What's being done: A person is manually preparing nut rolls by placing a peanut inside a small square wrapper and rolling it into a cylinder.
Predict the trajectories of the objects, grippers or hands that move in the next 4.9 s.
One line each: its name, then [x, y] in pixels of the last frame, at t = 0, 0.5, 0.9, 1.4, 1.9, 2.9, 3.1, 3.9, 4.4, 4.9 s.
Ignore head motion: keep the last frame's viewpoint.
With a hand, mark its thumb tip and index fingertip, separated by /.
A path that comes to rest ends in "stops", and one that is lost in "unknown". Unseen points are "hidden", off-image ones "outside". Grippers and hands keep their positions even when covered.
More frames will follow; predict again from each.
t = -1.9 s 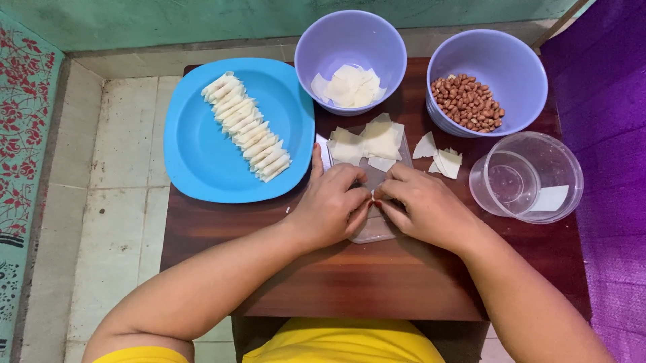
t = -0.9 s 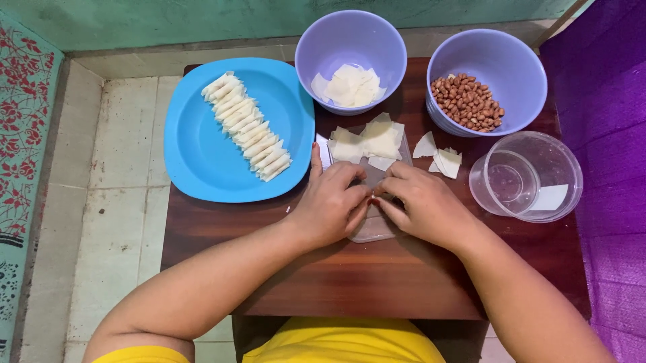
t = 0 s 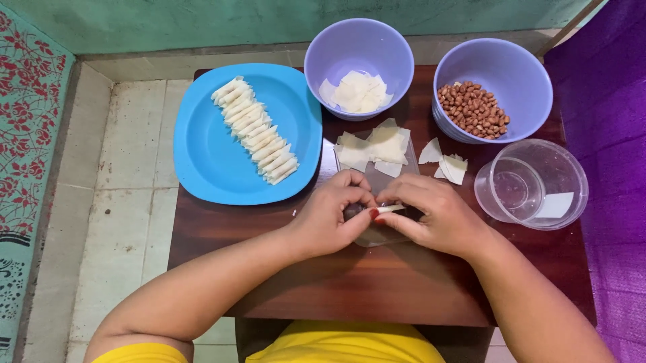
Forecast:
small rolled white wrapper: [386, 209] [382, 203] [386, 204] [376, 205] [372, 207] [291, 137] [269, 131] stops
left hand: [374, 216]/[374, 214] [377, 216]/[378, 191] [373, 212]/[380, 205] [372, 209]/[378, 203] [371, 214]/[374, 206] [277, 144]/[288, 133] [259, 143]/[264, 134] [264, 149]/[270, 144] stops
right hand: [377, 217]/[377, 204] [383, 207]/[381, 204] [378, 210]/[381, 209] [379, 214]/[380, 198] [382, 210]/[381, 208] stops

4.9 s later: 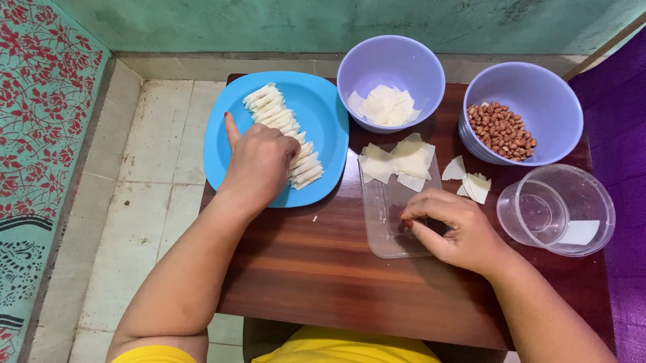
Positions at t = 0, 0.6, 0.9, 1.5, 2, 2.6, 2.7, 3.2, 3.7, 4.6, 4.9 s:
small square white wrapper: [376, 166] [376, 166] [376, 166] [376, 166] [376, 166] [403, 214] [402, 216] [404, 215] [405, 208] stops
torn white wrapper piece: hidden hidden hidden hidden hidden [382, 187] [382, 187] [391, 175] [386, 163] stops
left hand: [287, 152]/[295, 153] [289, 150]/[293, 144] [302, 148]/[302, 141] [384, 226]/[385, 217] [381, 225]/[381, 217] [383, 222]/[383, 212] [385, 222]/[386, 209] [393, 220]/[395, 197] [396, 242]/[401, 215] [393, 245]/[396, 221] [394, 246]/[398, 222]
right hand: [409, 221]/[402, 220] [409, 220]/[402, 221] [410, 219]/[403, 218] [441, 186]/[429, 181] [390, 176]/[390, 175] [418, 230]/[417, 230] [425, 222]/[416, 222] [436, 222]/[412, 224] [434, 221]/[410, 215] [513, 125]/[509, 119] [497, 131]/[495, 124]

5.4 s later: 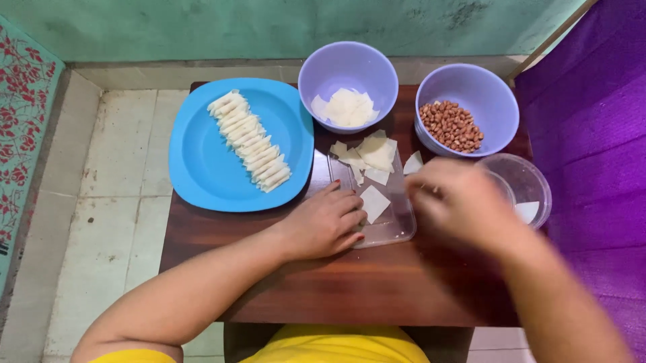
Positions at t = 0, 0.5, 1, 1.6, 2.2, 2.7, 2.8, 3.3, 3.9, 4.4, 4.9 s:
left hand: [363, 236]/[364, 214] [360, 225]/[360, 215] [366, 222]/[363, 213] [365, 214]/[366, 210] stops
right hand: [416, 194]/[404, 187] [377, 217]/[368, 213] [376, 217]/[373, 215] [374, 221]/[371, 214] [375, 215]/[372, 214] [381, 219]/[377, 216] [380, 219]/[377, 216] [378, 215]/[373, 211] stops

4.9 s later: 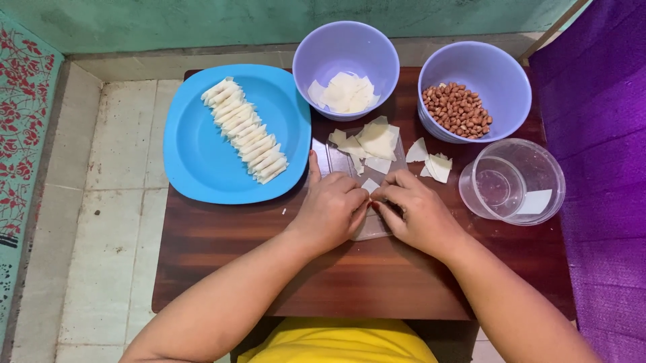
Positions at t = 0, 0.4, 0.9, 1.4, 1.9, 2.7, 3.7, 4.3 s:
small square white wrapper: [369, 190] [369, 191] [368, 195] [367, 196] [367, 198] [375, 208] [373, 202] [373, 203]
left hand: [366, 204]/[366, 199] [367, 203]/[366, 196] [365, 208]/[365, 200] [364, 203]/[364, 196] [365, 202]/[363, 194] [364, 210]/[368, 212] [369, 207]/[373, 201] [368, 210]/[373, 187]
right hand: [377, 203]/[372, 198] [376, 199]/[373, 196] [376, 205]/[373, 200] [377, 202]/[374, 197] [377, 200]/[370, 194] [369, 214]/[368, 208] [371, 211]/[368, 191] [373, 206]/[370, 202]

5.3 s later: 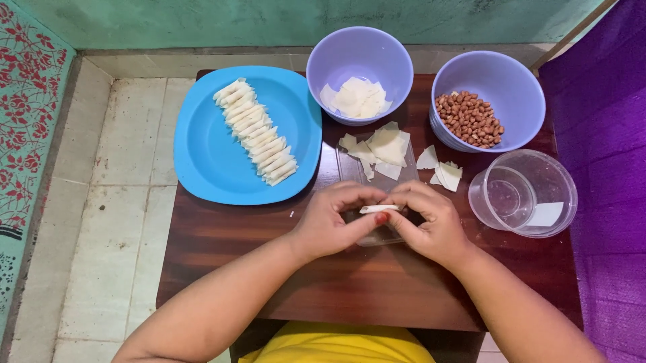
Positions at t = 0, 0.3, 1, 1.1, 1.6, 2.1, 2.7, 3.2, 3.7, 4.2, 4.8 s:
left hand: [383, 216]/[386, 195] [380, 215]/[388, 208] [378, 218]/[381, 207] [379, 219]/[382, 197] [375, 217]/[381, 194] [378, 219]/[381, 188] [377, 215]/[383, 186] [383, 222]/[392, 204] [375, 213]/[379, 205] stops

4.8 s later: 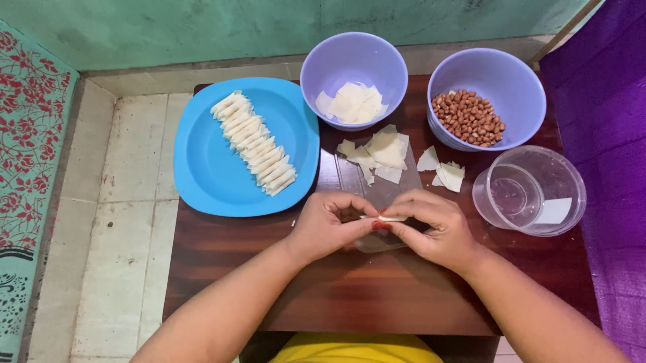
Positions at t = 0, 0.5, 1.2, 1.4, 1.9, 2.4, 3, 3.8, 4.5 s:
left hand: [377, 223]/[378, 213] [381, 229]/[380, 212] [380, 226]/[382, 206] [378, 224]/[381, 198] [375, 219]/[380, 195] [386, 233]/[390, 214] [380, 224]/[384, 218] [378, 222]/[385, 222] [382, 222]/[391, 219]
right hand: [384, 220]/[382, 216] [386, 219]/[385, 217] [386, 219]/[384, 217] [386, 220]/[382, 215] [383, 223]/[379, 219] [388, 218]/[386, 216] [384, 225]/[391, 203] [388, 220]/[384, 219] [385, 218]/[386, 218]

